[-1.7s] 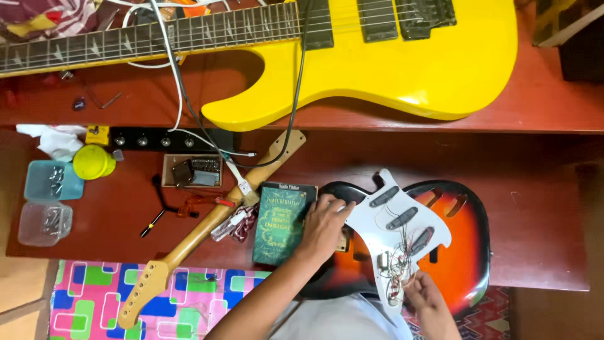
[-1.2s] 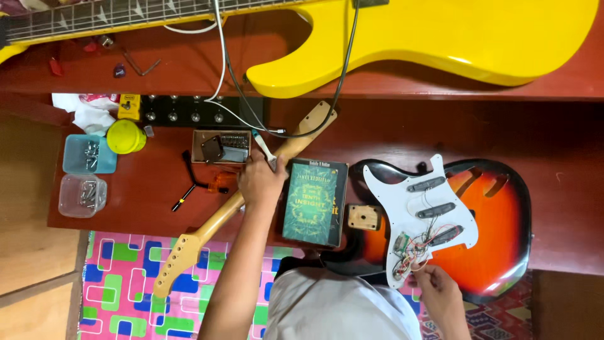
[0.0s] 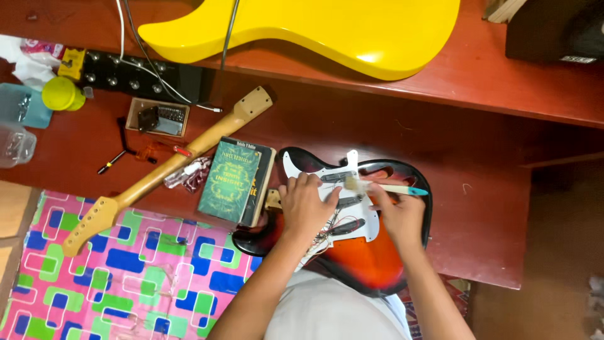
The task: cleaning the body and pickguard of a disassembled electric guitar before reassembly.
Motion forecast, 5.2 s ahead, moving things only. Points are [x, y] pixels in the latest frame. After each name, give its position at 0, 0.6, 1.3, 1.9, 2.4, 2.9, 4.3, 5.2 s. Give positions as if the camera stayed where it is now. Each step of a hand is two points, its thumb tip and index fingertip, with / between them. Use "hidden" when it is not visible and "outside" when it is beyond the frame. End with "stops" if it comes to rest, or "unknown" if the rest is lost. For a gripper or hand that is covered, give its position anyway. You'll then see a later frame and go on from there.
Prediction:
paintbrush with teal-tipped cream handle: [385, 188] [379, 191] [379, 189] [393, 154] [369, 157] [309, 140] [386, 192] [388, 222]
left hand: [340, 192]/[320, 187] [336, 194]/[329, 191] [340, 191]/[333, 192] [337, 194]/[334, 194] [334, 195]/[332, 195] [339, 195]/[335, 194] [335, 203]/[328, 184] [332, 211]/[324, 185]
right hand: [373, 189]/[376, 184] [364, 193]/[366, 192] [367, 192]/[368, 191] [382, 153]/[382, 155] [361, 164]/[357, 161] [300, 151]/[300, 147] [377, 194]/[378, 189] [379, 223]/[381, 221]

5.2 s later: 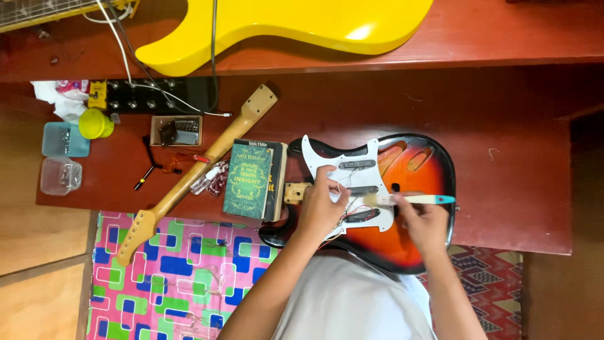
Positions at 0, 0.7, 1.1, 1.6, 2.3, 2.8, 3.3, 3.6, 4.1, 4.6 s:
paintbrush with teal-tipped cream handle: [409, 199] [418, 197] [431, 217] [372, 260] [355, 266] [350, 264] [335, 271] [334, 268] [336, 273] [311, 279]
white pickguard with pickups and wiring: [350, 191] [348, 190] [350, 191] [352, 188] [345, 195] [342, 196] [342, 197] [340, 196] [336, 199] [336, 200]
left hand: [348, 195]/[336, 171] [356, 203]/[345, 206] [356, 201]/[343, 198] [334, 246]/[337, 213] [307, 245]/[323, 245] [316, 235]/[320, 230] [319, 224]/[316, 221] [309, 235]/[313, 232] [311, 221]/[312, 221] [316, 219]/[314, 220]
right hand: [399, 201]/[401, 200] [408, 199]/[409, 195] [418, 217]/[418, 212] [370, 269]/[362, 248] [344, 260]/[344, 252] [337, 261]/[336, 254] [325, 265]/[322, 261] [323, 260]/[323, 257] [326, 265]/[325, 262] [300, 270]/[298, 269]

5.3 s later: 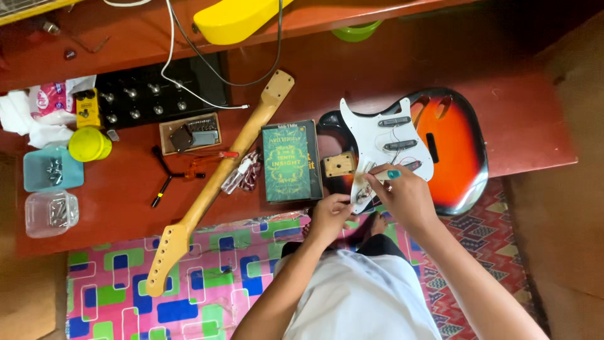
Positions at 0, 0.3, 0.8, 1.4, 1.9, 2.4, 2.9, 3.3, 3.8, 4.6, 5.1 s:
paintbrush with teal-tipped cream handle: [379, 176] [371, 156] [355, 96] [370, 112] [467, 112] [430, 130] [428, 126] [465, 95] [406, 99] [355, 79] [427, 78]
left hand: [354, 207]/[352, 198] [350, 207]/[351, 198] [348, 211]/[349, 201] [349, 209]/[348, 199] [345, 187]/[341, 177] [391, 134]/[376, 131] [400, 130]/[390, 124] [400, 132]/[389, 124] [396, 134]/[384, 125] [393, 135]/[380, 128] [395, 139]/[382, 129]
right hand: [366, 175]/[369, 173] [361, 161]/[361, 162] [352, 103]/[344, 100] [365, 120]/[366, 124] [455, 107]/[452, 112] [416, 132]/[417, 129] [418, 130]/[416, 130] [457, 93]/[457, 90] [400, 107]/[395, 101] [353, 88]/[349, 87] [411, 85]/[412, 85]

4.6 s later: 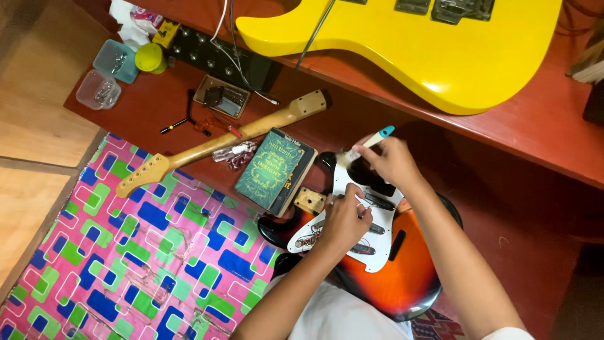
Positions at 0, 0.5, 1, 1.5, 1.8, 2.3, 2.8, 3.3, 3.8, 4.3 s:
paintbrush with teal-tipped cream handle: [366, 144] [428, 186] [417, 230] [415, 270] [413, 262] [408, 255] [426, 282] [355, 292] [336, 280] [317, 280]
left hand: [368, 213]/[361, 199] [365, 218]/[359, 201] [363, 224]/[362, 199] [318, 245]/[324, 225] [345, 238]/[344, 229] [359, 231]/[352, 230] [333, 256]/[348, 232] [299, 253]/[325, 244] [320, 240]/[323, 240] [324, 243]/[324, 237]
right hand: [358, 151]/[357, 147] [410, 183]/[411, 183] [409, 231]/[411, 230] [407, 262]/[408, 263] [405, 256]/[405, 258] [399, 253]/[398, 257] [421, 276]/[420, 273] [348, 294]/[351, 280] [330, 276]/[330, 268] [308, 274]/[310, 271]

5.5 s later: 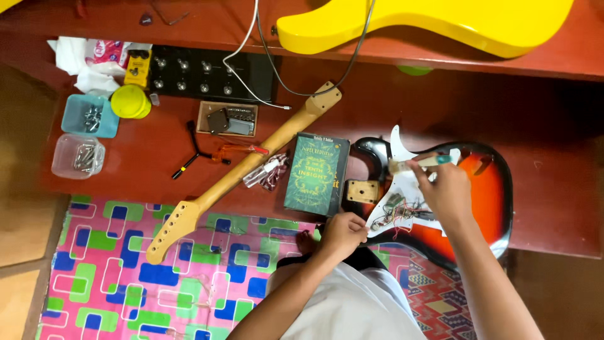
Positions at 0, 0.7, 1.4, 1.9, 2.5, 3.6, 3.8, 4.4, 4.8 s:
paintbrush with teal-tipped cream handle: [420, 163] [289, 130] [293, 124] stops
small clear spray bottle: [261, 173] [261, 173] [251, 170] [274, 203] [399, 176] hidden hidden hidden hidden
maroon plaid cloth: [274, 176] [274, 176] [273, 171] [327, 188] [495, 210] [516, 195] [516, 196] [519, 201] [511, 204]
left hand: [367, 230]/[366, 227] [288, 184]/[291, 180] [247, 166]/[252, 155] [269, 186]/[292, 173] [411, 172]/[414, 154] [471, 188]/[481, 168] [467, 190]/[470, 176] [469, 218]/[474, 198] [469, 217]/[467, 198]
right hand: [411, 167]/[419, 169] [294, 148]/[280, 135] [276, 167]/[280, 162] [320, 202]/[331, 177] [520, 187]/[522, 180] [538, 184]/[550, 170] [537, 183]/[550, 169] [540, 191]/[555, 176] [531, 198]/[545, 182]

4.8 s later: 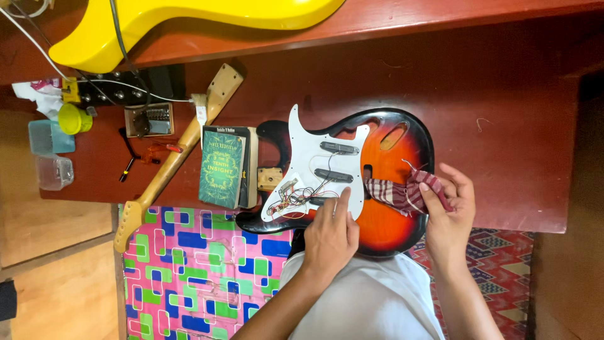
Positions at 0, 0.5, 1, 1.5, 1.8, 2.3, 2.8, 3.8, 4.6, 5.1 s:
small clear spray bottle: hidden hidden hidden hidden hidden [283, 134] [274, 130] [259, 122] [235, 109] [234, 107]
maroon plaid cloth: [406, 193] [392, 206] [353, 246] [353, 257] [362, 235] [387, 159] [394, 157] [371, 132] [326, 121] [301, 135]
left hand: [348, 213]/[350, 191] [274, 229]/[277, 205] [261, 221]/[264, 207] [277, 213]/[288, 198] [286, 168]/[295, 147] [289, 136]/[280, 105] [332, 142]/[346, 122] [259, 128]/[259, 103] [241, 103]/[237, 94] [242, 142]/[247, 136]
right hand: [421, 186]/[444, 163] [405, 202]/[427, 185] [358, 244]/[384, 236] [362, 256]/[389, 252] [378, 228]/[405, 219] [394, 151]/[418, 128] [408, 142]/[429, 118] [368, 154]/[355, 124] [334, 136]/[334, 89] [285, 174]/[269, 137]

